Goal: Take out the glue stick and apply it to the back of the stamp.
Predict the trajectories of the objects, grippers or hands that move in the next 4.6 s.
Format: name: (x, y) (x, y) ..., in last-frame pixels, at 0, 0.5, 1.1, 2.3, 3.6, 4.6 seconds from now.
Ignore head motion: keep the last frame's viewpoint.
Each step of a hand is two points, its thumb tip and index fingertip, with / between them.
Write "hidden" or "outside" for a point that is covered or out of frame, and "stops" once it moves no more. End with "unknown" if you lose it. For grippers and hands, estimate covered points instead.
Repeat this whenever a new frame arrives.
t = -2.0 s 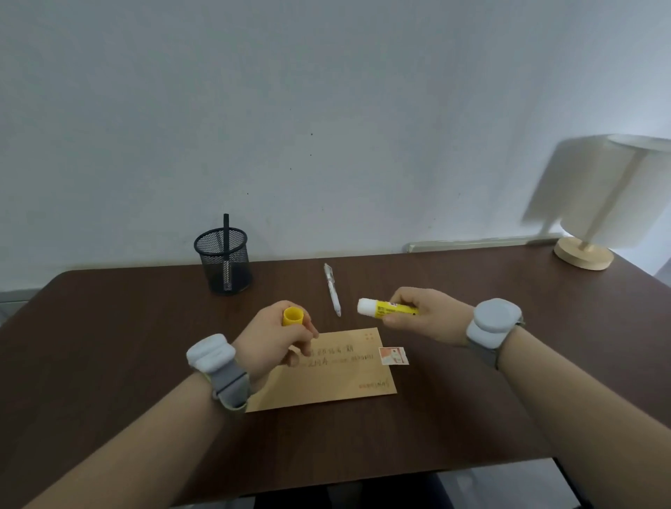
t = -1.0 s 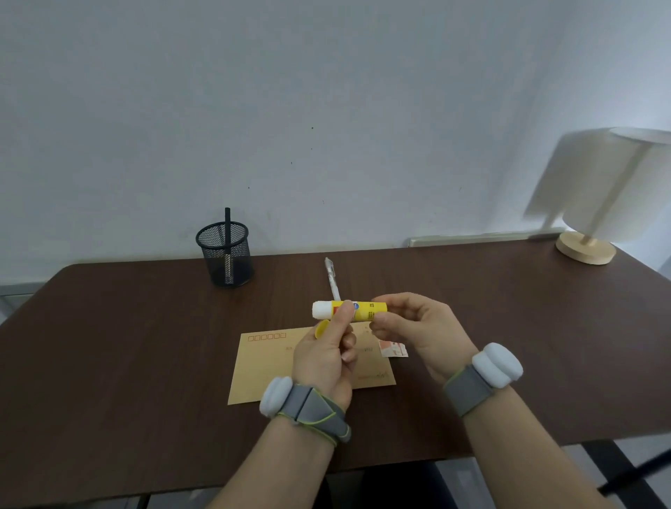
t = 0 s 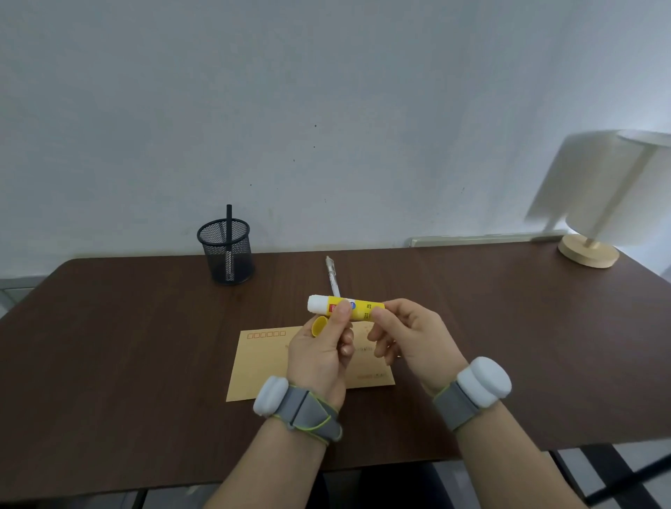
yellow glue stick: (348, 307) (354, 314) (347, 309) (416, 288) (364, 300) (375, 298)
yellow glue stick cap: (319, 325) (325, 331) (320, 326) (321, 327) (338, 351) (338, 350)
left hand: (349, 304)/(352, 313) (358, 310)/(357, 322) (353, 305)/(352, 318) (340, 324)/(338, 313) (356, 340)/(337, 312) (356, 341)/(335, 312)
right hand: (373, 309)/(368, 315) (382, 294)/(372, 334) (378, 295)/(376, 328) (427, 268)/(416, 276) (355, 303)/(362, 294) (366, 299)/(375, 293)

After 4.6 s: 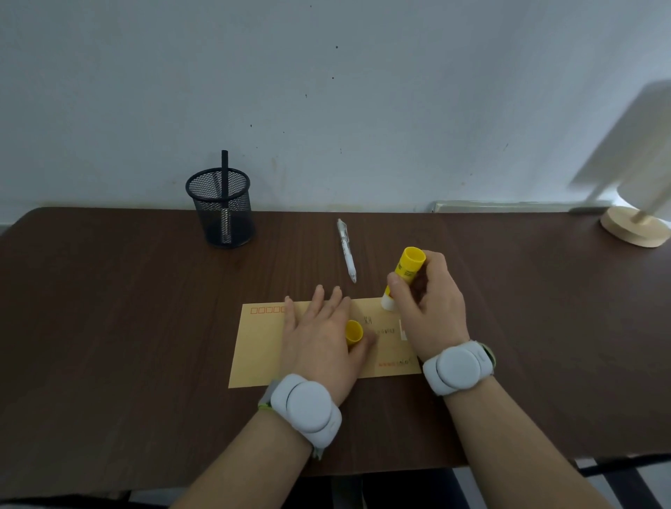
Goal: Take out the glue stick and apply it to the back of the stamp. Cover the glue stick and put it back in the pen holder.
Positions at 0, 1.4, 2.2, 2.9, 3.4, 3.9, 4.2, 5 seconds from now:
yellow glue stick: (403, 275) (395, 279) (393, 283) (399, 274) (407, 269) (368, 291) (366, 293) (366, 287)
yellow glue stick cap: (353, 332) (354, 332) (353, 331) (351, 324) (345, 299) (326, 303) stops
left hand: (376, 323)/(351, 286) (376, 324)/(351, 287) (376, 324)/(351, 287) (377, 316)/(354, 279) (384, 291)/(378, 280) (366, 283)/(365, 283) (363, 286)/(362, 290) (355, 279)/(362, 282)
right hand: (392, 276)/(402, 269) (383, 281)/(393, 273) (381, 285)/(391, 277) (395, 275)/(410, 255) (434, 252)/(415, 278) (410, 269)/(380, 315) (399, 279)/(383, 305) (418, 266)/(396, 287)

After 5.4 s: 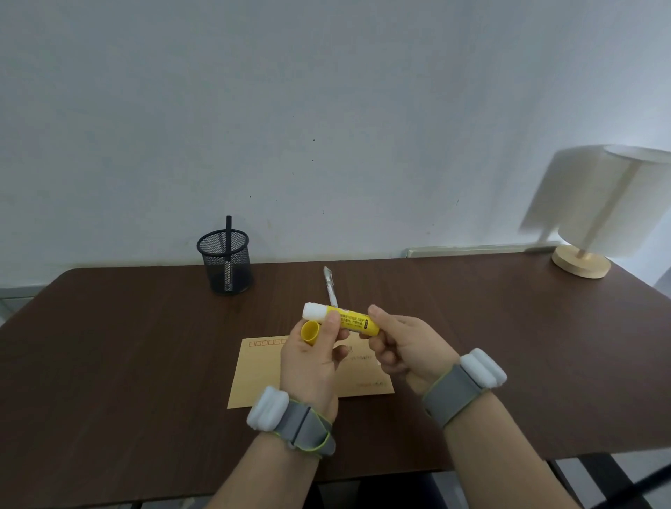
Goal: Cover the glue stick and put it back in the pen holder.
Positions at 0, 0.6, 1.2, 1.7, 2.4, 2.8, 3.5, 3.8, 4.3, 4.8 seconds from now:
yellow glue stick: (342, 319) (341, 318) (335, 320) (341, 320) (361, 311) (361, 316) (364, 318) (361, 322) (360, 325) (368, 326)
yellow glue stick cap: (310, 332) (308, 331) (302, 336) (308, 335) (305, 328) (308, 335) (314, 324) (316, 324) (316, 328) (332, 332)
left hand: (335, 312)/(339, 310) (331, 312)/(338, 312) (327, 314)/(334, 319) (333, 314)/(338, 317) (335, 312)/(332, 302) (331, 352)/(325, 321) (311, 324)/(325, 317) (315, 325)/(328, 317) (319, 330)/(327, 319) (339, 332)/(348, 329)
right hand: (368, 306)/(363, 336) (373, 296)/(361, 329) (359, 316)/(354, 320) (377, 296)/(355, 336) (374, 305)/(366, 311) (376, 307)/(374, 321) (380, 308)/(377, 324) (375, 312)/(371, 324) (367, 314)/(365, 322) (374, 313)/(372, 322)

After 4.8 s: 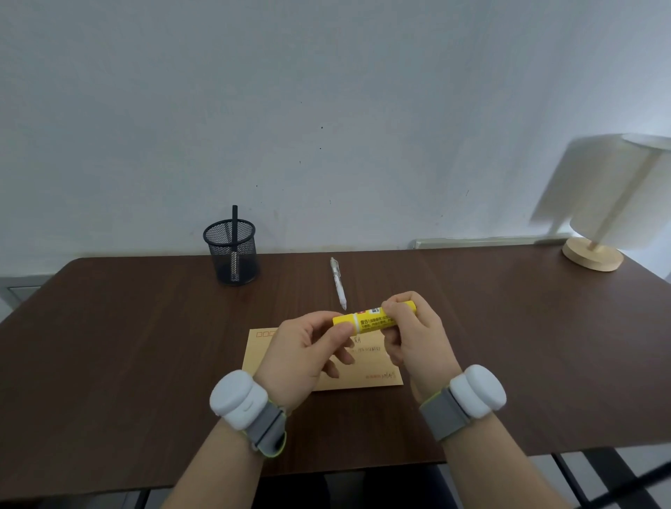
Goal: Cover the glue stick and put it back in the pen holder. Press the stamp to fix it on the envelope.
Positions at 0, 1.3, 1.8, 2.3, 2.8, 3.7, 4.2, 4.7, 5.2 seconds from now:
yellow glue stick: (379, 318) (293, 276) (276, 261) (276, 267) stops
yellow glue stick cap: (343, 323) (276, 256) (271, 239) (270, 245) stops
left hand: (350, 324)/(359, 320) (289, 261)/(284, 255) (275, 247)/(271, 238) (276, 254)/(263, 235) (279, 259)/(266, 238) (390, 372)/(391, 342) (390, 373)/(388, 347) (391, 372)/(391, 343) (389, 376)/(385, 345)
right hand: (384, 304)/(382, 313) (378, 292)/(369, 273) (398, 292)/(388, 279) (377, 302)/(366, 294) (377, 304)/(369, 296) (416, 343)/(409, 336) (417, 341)/(409, 339) (403, 345)/(410, 332) (410, 342)/(411, 346)

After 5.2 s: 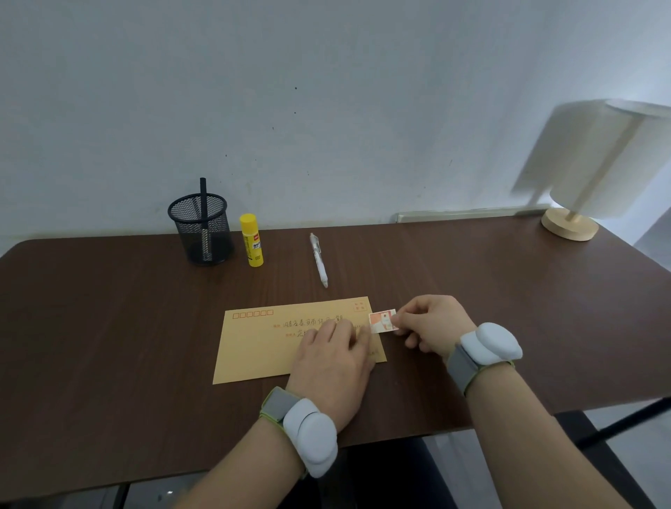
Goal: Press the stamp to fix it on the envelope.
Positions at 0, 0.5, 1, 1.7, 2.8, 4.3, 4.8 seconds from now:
red and white postage stamp: (384, 321) (371, 293) (356, 306) stops
left hand: (373, 353)/(368, 322) (347, 320)/(333, 292) (352, 329)/(328, 289) (352, 329)/(329, 292) (354, 331)/(345, 294) stops
right hand: (394, 318)/(394, 321) (385, 293)/(381, 297) (366, 302)/(368, 310) (365, 305)/(367, 312) (364, 303)/(367, 310) (372, 317)/(349, 298) (375, 323)/(348, 301)

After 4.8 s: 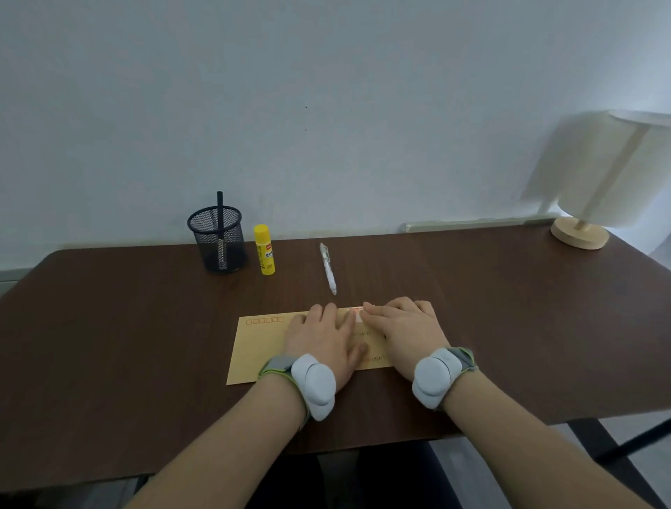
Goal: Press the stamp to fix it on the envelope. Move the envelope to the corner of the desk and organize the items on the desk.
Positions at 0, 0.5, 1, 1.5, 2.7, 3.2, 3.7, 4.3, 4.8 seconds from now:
red and white postage stamp: (358, 315) (358, 315) (358, 315) (360, 311) (152, 252) (147, 243) (155, 250) stops
brown paper envelope: (280, 342) (280, 342) (280, 342) (277, 344) (96, 274) (95, 263) stops
left hand: (364, 338)/(352, 304) (361, 338)/(347, 303) (351, 337)/(338, 303) (342, 330)/(330, 298) (89, 287)/(69, 270) (92, 282)/(73, 270) (101, 285)/(81, 275) (150, 279)/(132, 261) (239, 270)/(232, 251)
right hand: (381, 328)/(355, 307) (397, 315)/(382, 295) (393, 315)/(387, 305) (377, 346)/(378, 342) (158, 280)/(154, 277) (147, 270)/(145, 266) (147, 267)/(157, 273) (201, 280)/(197, 276) (321, 261)/(317, 257)

